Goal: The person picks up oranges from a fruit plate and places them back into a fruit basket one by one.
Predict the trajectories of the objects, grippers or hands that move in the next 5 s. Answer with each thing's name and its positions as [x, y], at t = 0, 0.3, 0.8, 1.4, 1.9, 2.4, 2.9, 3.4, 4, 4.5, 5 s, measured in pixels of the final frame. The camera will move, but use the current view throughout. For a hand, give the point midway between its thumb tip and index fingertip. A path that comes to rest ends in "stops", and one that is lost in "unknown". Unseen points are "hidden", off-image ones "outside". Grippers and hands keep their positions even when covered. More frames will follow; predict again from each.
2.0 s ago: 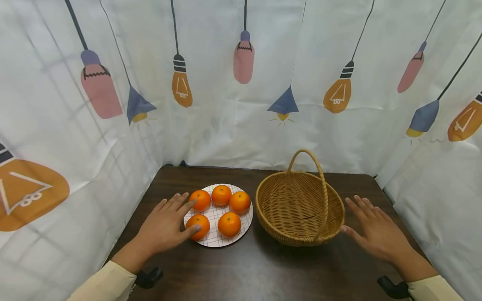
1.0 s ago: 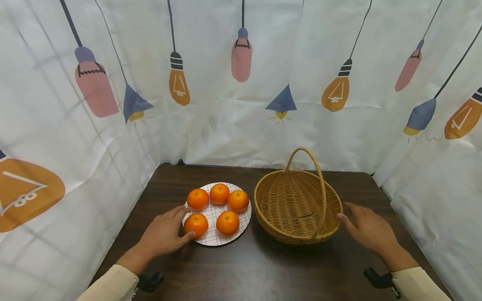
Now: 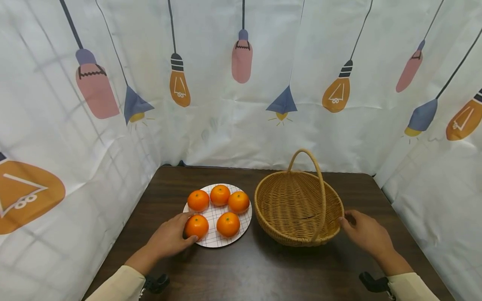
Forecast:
orange: [197, 227] [197, 227] [199, 228] [211, 213] [219, 209] [228, 204] [238, 203] [246, 199] [257, 197] [264, 198] [273, 203]
left hand: [187, 227] [188, 228] [190, 228] [202, 214] [210, 208] [220, 204] [230, 202] [238, 199] [250, 196] [258, 196] [267, 202]

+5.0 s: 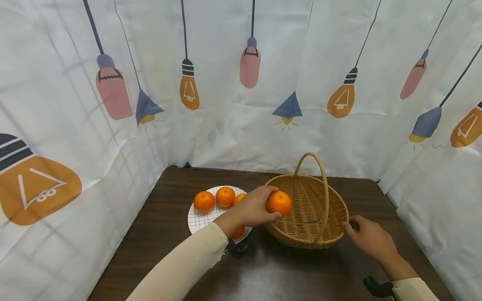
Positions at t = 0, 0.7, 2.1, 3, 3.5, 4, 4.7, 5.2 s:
orange: [279, 204] [285, 208] [284, 216] [289, 220] [305, 208] stops
left hand: [273, 203] [281, 209] [282, 216] [283, 217] [279, 213] [263, 213] [235, 213] [225, 219]

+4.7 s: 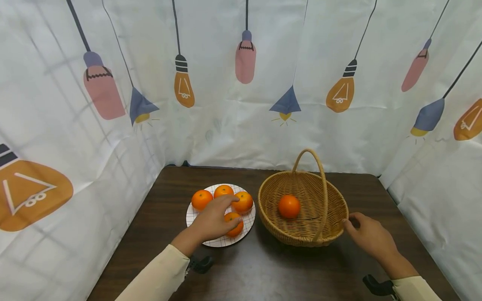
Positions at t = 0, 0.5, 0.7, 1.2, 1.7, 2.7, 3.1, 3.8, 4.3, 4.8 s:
orange: [233, 224] [233, 224] [233, 224] [232, 224] [231, 223] [234, 219] [239, 213] [245, 203] [253, 199] [264, 199]
left hand: [232, 212] [222, 219] [222, 221] [221, 225] [222, 226] [225, 221] [228, 214] [236, 203] [244, 198] [256, 197]

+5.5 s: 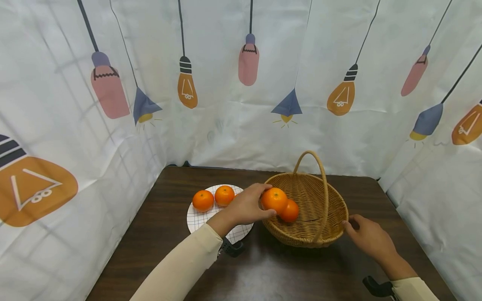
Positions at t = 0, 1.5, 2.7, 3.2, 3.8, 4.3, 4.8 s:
orange: [274, 201] [280, 210] [308, 215] stops
left hand: [267, 200] [274, 211] [271, 210] [264, 206] [246, 204] [238, 205] [226, 204]

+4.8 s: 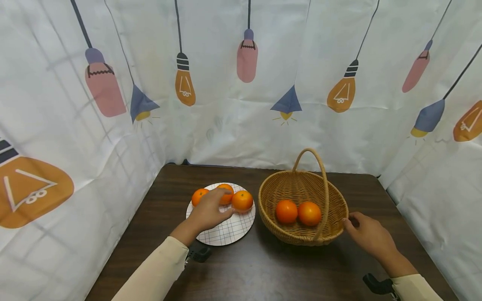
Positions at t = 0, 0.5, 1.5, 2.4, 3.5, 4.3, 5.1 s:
left hand: [225, 203] [216, 202] [201, 200] [191, 199] [191, 200] [191, 201] [200, 201]

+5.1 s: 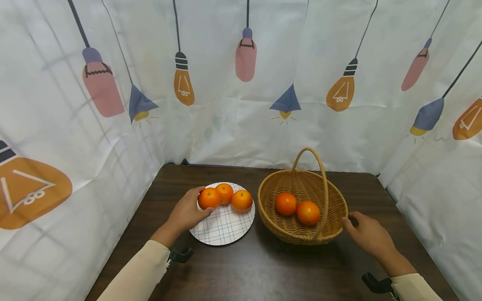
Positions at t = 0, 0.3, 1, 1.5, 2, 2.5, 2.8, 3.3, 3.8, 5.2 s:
orange: [209, 199] [214, 199] [225, 201] [232, 200] [239, 199] [243, 197] [245, 197] [250, 197] [255, 197] [267, 197]
left hand: [199, 201] [205, 201] [216, 203] [224, 202] [230, 200] [234, 199] [237, 198] [242, 197] [247, 197] [260, 196]

